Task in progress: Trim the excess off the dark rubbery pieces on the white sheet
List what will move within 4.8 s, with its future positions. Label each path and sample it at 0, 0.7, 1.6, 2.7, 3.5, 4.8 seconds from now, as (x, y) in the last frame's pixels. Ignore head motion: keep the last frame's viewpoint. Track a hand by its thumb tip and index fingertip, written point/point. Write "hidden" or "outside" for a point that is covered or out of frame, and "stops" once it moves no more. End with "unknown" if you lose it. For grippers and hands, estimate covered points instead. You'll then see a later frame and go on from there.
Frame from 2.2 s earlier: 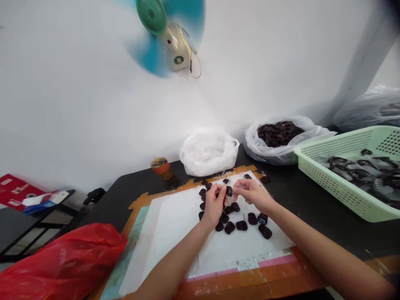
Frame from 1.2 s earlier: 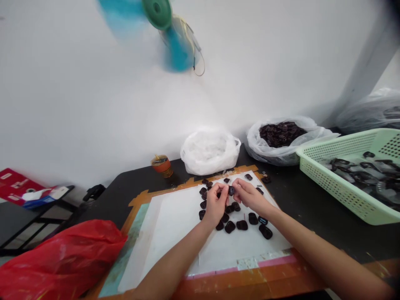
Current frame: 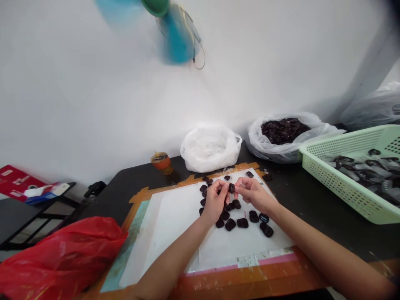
left hand: (229, 183)/(229, 189) (231, 190)/(231, 187) (229, 185)/(226, 178) (235, 191)/(233, 177) (227, 188)/(230, 190) (230, 184)/(228, 189)
right hand: (235, 187)/(238, 191) (235, 183)/(237, 191) (236, 181)/(234, 184) (236, 182)/(235, 188) (231, 188)/(232, 191) (237, 181)/(238, 185)

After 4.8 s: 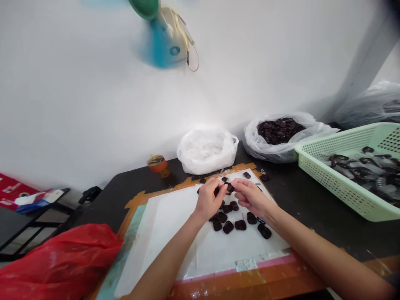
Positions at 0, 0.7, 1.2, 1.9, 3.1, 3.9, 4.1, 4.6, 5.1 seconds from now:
dark rubbery piece with clear film: (229, 187) (229, 188) (231, 191) (237, 194) (229, 185) (231, 187) (227, 184) stops
left hand: (227, 187)/(224, 191) (226, 187)/(227, 193) (226, 187)/(223, 197) (224, 190)/(222, 200) (230, 187)/(228, 189) (231, 188)/(229, 182) (227, 186)/(225, 181) (229, 190)/(229, 184) (229, 190)/(227, 183)
right hand: (233, 183)/(234, 187) (232, 184)/(232, 188) (232, 186)/(227, 185) (238, 189)/(233, 191) (232, 185)/(232, 181) (235, 181)/(238, 188) (233, 184)/(235, 188) stops

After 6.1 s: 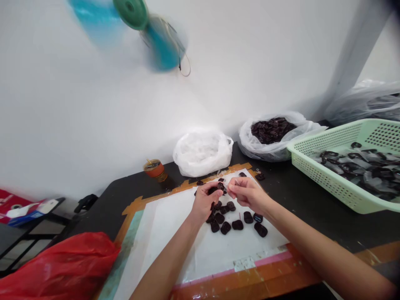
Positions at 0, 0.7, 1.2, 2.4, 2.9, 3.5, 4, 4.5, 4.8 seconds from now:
dark rubbery piece with clear film: (221, 187) (227, 190) (225, 188) (227, 191) (225, 189) (225, 191) (226, 191) (274, 143) hidden
handful of dark rubbery pieces: (212, 191) (213, 194) (209, 193) (204, 187) (213, 194) (214, 194) (213, 194) (212, 201) (218, 205)
left hand: (223, 190)/(222, 185) (228, 196)/(227, 188) (223, 186)/(225, 193) (215, 181)/(215, 185) (224, 189)/(225, 194) (224, 190)/(225, 195) (225, 192)/(224, 195) (222, 188)/(223, 189) (223, 184)/(226, 190)
right hand: (230, 187)/(233, 192) (228, 190)/(234, 193) (227, 186)/(226, 186) (227, 197)/(227, 191) (227, 192)/(222, 188) (227, 193)/(224, 191) (227, 195)/(225, 191) (282, 152)/(270, 149) (290, 148)/(268, 153)

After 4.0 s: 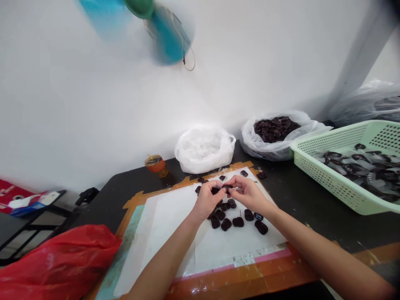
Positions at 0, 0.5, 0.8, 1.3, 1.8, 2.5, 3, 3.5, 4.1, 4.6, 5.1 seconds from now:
dark rubbery piece with clear film: (227, 188) (279, 141) hidden hidden hidden hidden hidden hidden hidden hidden hidden
handful of dark rubbery pieces: (215, 191) (213, 198) (219, 202) (218, 200) (218, 201) (216, 200) (215, 200) (214, 199) (214, 199) (216, 201) (217, 201)
left hand: (227, 189)/(226, 192) (224, 185)/(225, 186) (225, 181)/(227, 187) (224, 183)/(223, 180) (226, 184)/(227, 176) (226, 186)/(220, 177) (223, 183)/(221, 181) (221, 184)/(221, 181) (221, 182)/(220, 179) (224, 184)/(225, 183) (224, 183)/(226, 184)
right hand: (229, 192)/(226, 188) (286, 150)/(274, 147) (294, 146)/(271, 151) (230, 180)/(230, 185) (229, 181)/(229, 188) (233, 177)/(230, 179) (237, 177)/(239, 175) (227, 192)/(229, 185) (231, 181)/(226, 180) (227, 186)/(229, 186) (227, 185)/(230, 187)

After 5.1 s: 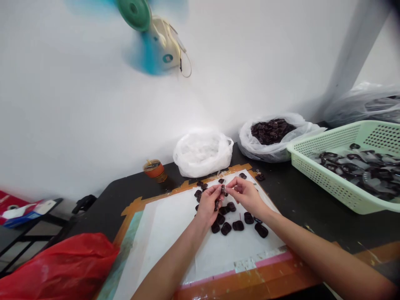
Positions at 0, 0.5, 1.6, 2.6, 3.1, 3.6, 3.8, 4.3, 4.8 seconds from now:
right hand: (225, 188)/(229, 191) (226, 188)/(228, 188) (226, 189)/(226, 184) (227, 190)/(228, 192) (227, 187)/(228, 191) (225, 190)/(225, 191) (226, 189)/(226, 190) (229, 186)/(227, 181) (227, 189)/(227, 186)

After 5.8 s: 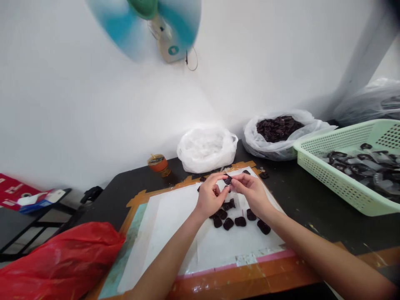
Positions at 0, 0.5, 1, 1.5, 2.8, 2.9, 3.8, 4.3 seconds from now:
left hand: (227, 187)/(228, 179) (229, 186)/(227, 181) (228, 186)/(227, 181) (225, 184)/(226, 182) (223, 190)/(223, 189) (224, 189)/(223, 190) (222, 187)/(224, 184) (221, 187)/(225, 184)
right hand: (232, 182)/(232, 181) (231, 183)/(234, 183) (232, 183)/(233, 180) (231, 186)/(230, 183) (231, 189)/(226, 189) (230, 190)/(226, 187) (230, 188)/(229, 184) (229, 189)/(228, 183)

